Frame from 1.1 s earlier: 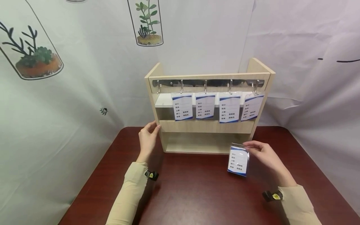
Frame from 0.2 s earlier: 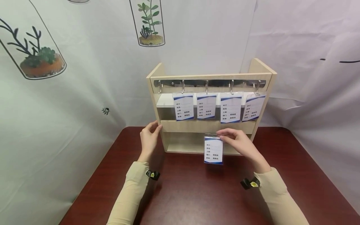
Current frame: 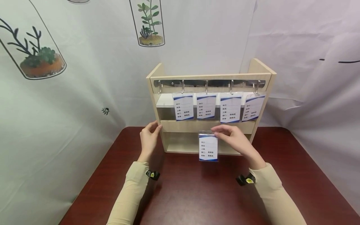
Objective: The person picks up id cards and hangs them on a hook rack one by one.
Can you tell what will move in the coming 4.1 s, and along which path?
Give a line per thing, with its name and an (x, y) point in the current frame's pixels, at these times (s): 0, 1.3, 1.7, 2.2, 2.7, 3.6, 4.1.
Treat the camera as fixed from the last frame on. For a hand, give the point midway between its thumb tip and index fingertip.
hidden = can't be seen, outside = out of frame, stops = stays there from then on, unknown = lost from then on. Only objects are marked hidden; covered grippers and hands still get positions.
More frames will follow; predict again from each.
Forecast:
white and blue ID card in clear holder: (208, 147) (169, 114) (161, 112) (156, 111) stops
right hand: (211, 133) (172, 97) (164, 93) (159, 91) stops

